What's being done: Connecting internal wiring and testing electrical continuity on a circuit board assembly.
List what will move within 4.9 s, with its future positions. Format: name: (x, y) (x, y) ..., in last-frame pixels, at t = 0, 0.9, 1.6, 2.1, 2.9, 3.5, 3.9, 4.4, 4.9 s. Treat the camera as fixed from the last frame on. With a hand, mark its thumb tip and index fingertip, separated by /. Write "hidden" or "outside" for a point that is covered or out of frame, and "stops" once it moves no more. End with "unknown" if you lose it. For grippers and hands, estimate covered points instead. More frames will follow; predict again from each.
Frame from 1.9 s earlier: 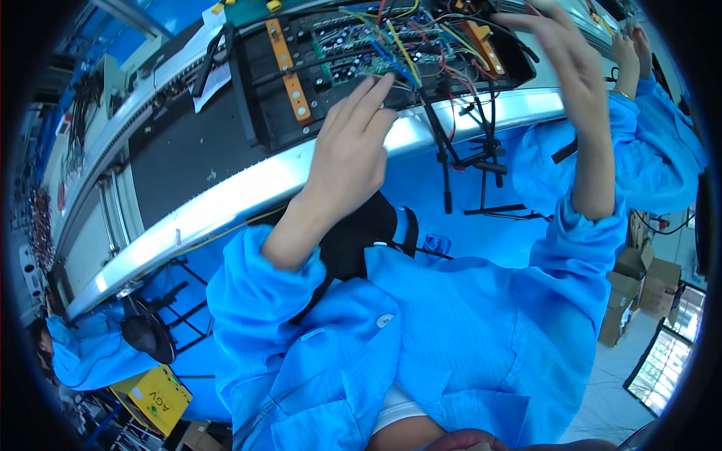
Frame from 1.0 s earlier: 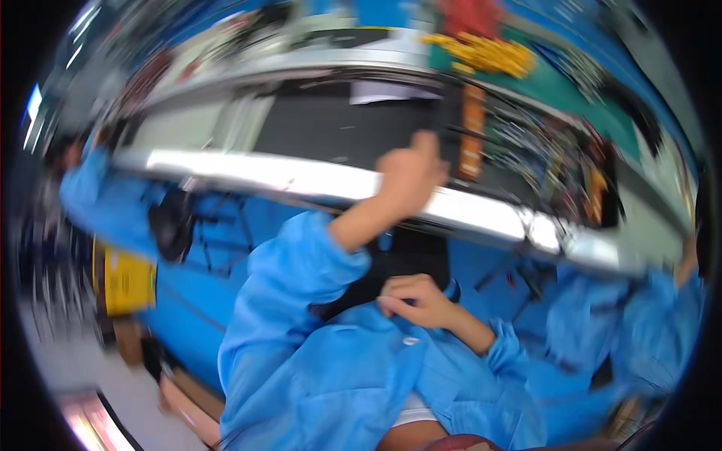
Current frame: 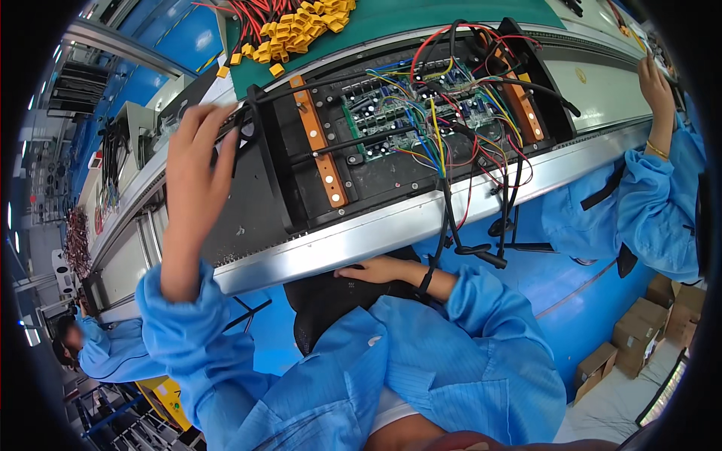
knotted black cable with colored leads: (246, 107) (350, 60) (459, 133) (520, 171) (582, 170) (597, 149) (596, 148) (586, 144) (611, 144)
left hand: (236, 134)/(241, 111) (284, 108)/(278, 102) (404, 203)/(402, 195) (325, 82)/(329, 66) (391, 88)/(392, 82) (402, 86)/(410, 90) (399, 87)/(405, 88) (423, 99)/(420, 104) (472, 100)/(466, 101)
right hand: (345, 273)/(342, 276) (387, 190)/(362, 185) (434, 147)/(405, 115) (455, 138)/(441, 118) (522, 141)/(501, 125) (538, 128)/(513, 114) (537, 128)/(513, 111) (541, 123)/(516, 106) (558, 116)/(532, 95)

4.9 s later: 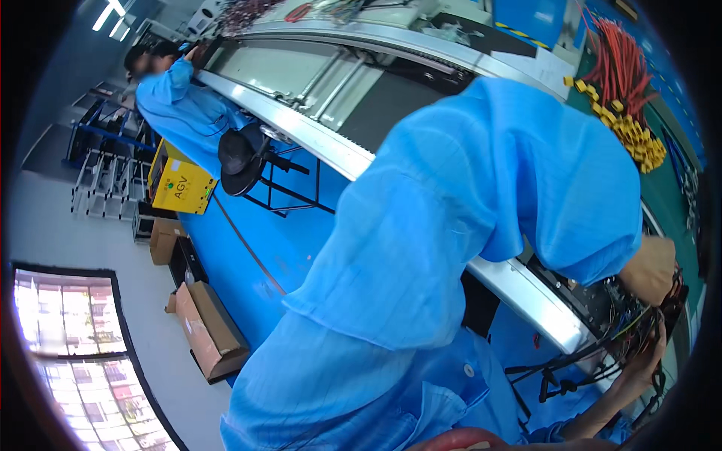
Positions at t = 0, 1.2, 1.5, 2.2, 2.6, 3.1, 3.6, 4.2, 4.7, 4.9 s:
knotted black cable with colored leads: (657, 378) (670, 354) (680, 335) hidden hidden hidden hidden hidden hidden hidden
left hand: (651, 281)/(647, 278) (638, 253)/(635, 254) (637, 244)/(633, 246) (643, 233)/(640, 239) (648, 241)/(644, 235) (647, 239)/(643, 234) (651, 239)/(646, 238) (649, 236)/(643, 235) (649, 233)/(641, 234) (648, 230)/(640, 230)
right hand: (662, 335)/(662, 311) (667, 319)/(665, 308) (673, 303)/(672, 296) (678, 290)/(672, 282) (683, 293)/(677, 285) (685, 299)/(680, 288) stops

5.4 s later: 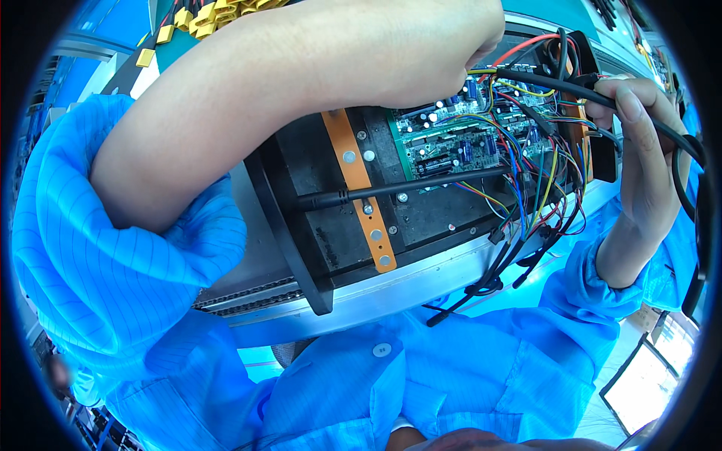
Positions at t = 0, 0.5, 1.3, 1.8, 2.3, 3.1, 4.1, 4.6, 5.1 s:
knotted black cable with colored leads: (679, 147) (681, 137) (595, 71) (531, 32) (557, 19) outside outside outside (341, 111)
left hand: (450, 55)/(436, 66) (450, 58)/(433, 67) (459, 81)/(447, 77) outside outside outside (354, 84)/(333, 71) (354, 85)/(342, 67) (346, 79)/(366, 62)
right hand: (632, 97)/(598, 75) (617, 85)/(583, 73) (596, 48)/(586, 54) outside/(527, 18) (520, 50)/(532, 67) (466, 22)/(474, 47) (436, 12)/(451, 26) (432, 15)/(436, 28) (414, 18)/(420, 27)

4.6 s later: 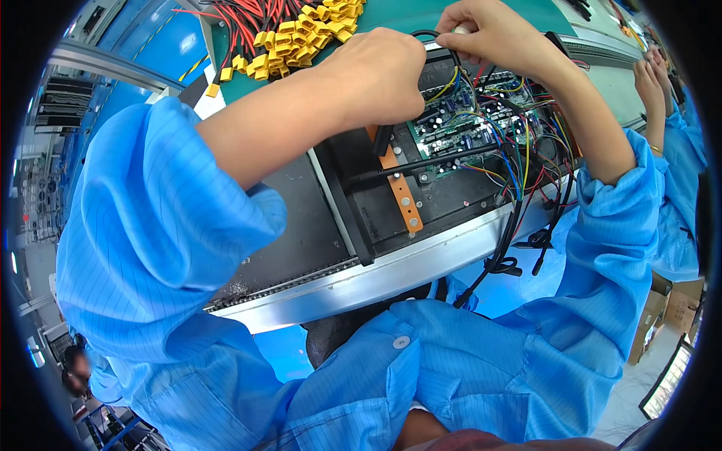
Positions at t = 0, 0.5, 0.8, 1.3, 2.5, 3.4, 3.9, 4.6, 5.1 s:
knotted black cable with colored leads: (423, 34) (385, 115) (393, 117) (403, 116) (390, 104) (382, 112) (387, 113) (388, 107) (416, 97)
left hand: (394, 93)/(384, 83) (388, 89)/(399, 80) (391, 88)/(399, 88) (395, 98)/(399, 100) (373, 105)/(383, 87) (363, 115)/(364, 92) (380, 119)/(385, 97) (390, 108)/(401, 90) (382, 79)/(386, 79)
right hand: (440, 44)/(445, 54) (429, 47)/(433, 54) (430, 45)/(435, 51) (434, 50)/(437, 54) (440, 62)/(440, 58) (437, 70)/(439, 72) (439, 72)/(442, 76) (443, 63)/(446, 68) (508, 41)/(498, 41)

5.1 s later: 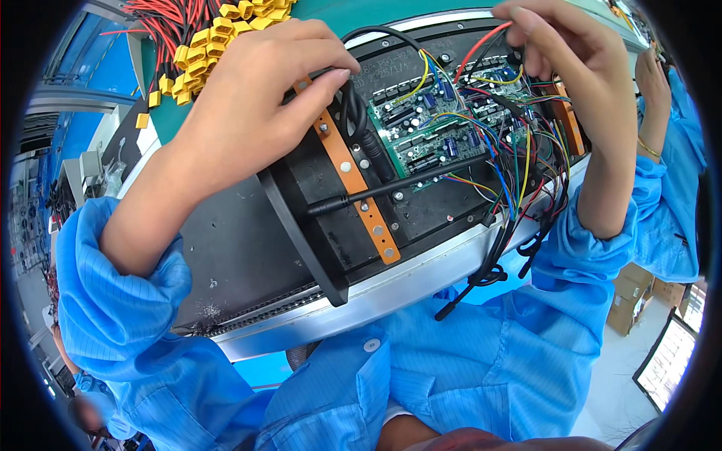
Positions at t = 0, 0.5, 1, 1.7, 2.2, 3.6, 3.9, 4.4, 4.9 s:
black fixture tray with circuit board: (426, 138) (426, 138) (441, 129) (456, 127) (461, 122) (440, 144) stops
left hand: (335, 77)/(341, 74) (278, 103)/(289, 106) (300, 63)/(315, 59) outside/(443, 32) (425, 2)/(443, 37) (335, 18)/(363, 15) (320, 2)/outside (336, 9)/(358, 6) outside/(408, 16)
right hand: (517, 23)/(500, 19) (616, 108)/(602, 90) (619, 127)/(613, 106) (622, 136)/(613, 117) (620, 133)/(610, 118) outside/(369, 16) unknown

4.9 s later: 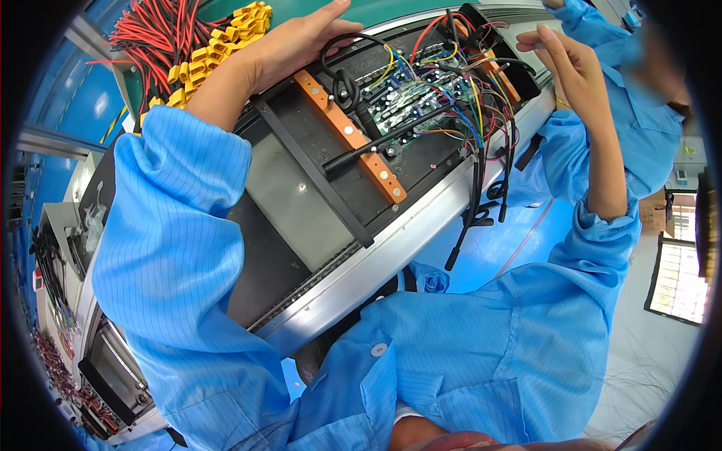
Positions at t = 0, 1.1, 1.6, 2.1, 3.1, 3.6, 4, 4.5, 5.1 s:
left hand: (349, 5)/(363, 29) (328, 47)/(333, 51) (335, 43)/(338, 46) (335, 44)/(338, 47) (331, 44)/(335, 56) (331, 47)/(335, 57) (326, 53)/(327, 59) (333, 57)/(335, 58) (335, 52)/(334, 54)
right hand: (540, 35)/(522, 38) (390, 42)/(390, 46) (368, 44)/(369, 47) (366, 43)/(371, 46) (369, 41)/(376, 46) (364, 41)/(373, 42) (372, 63)/(384, 57) (359, 100)/(365, 94) (368, 101)/(373, 104)

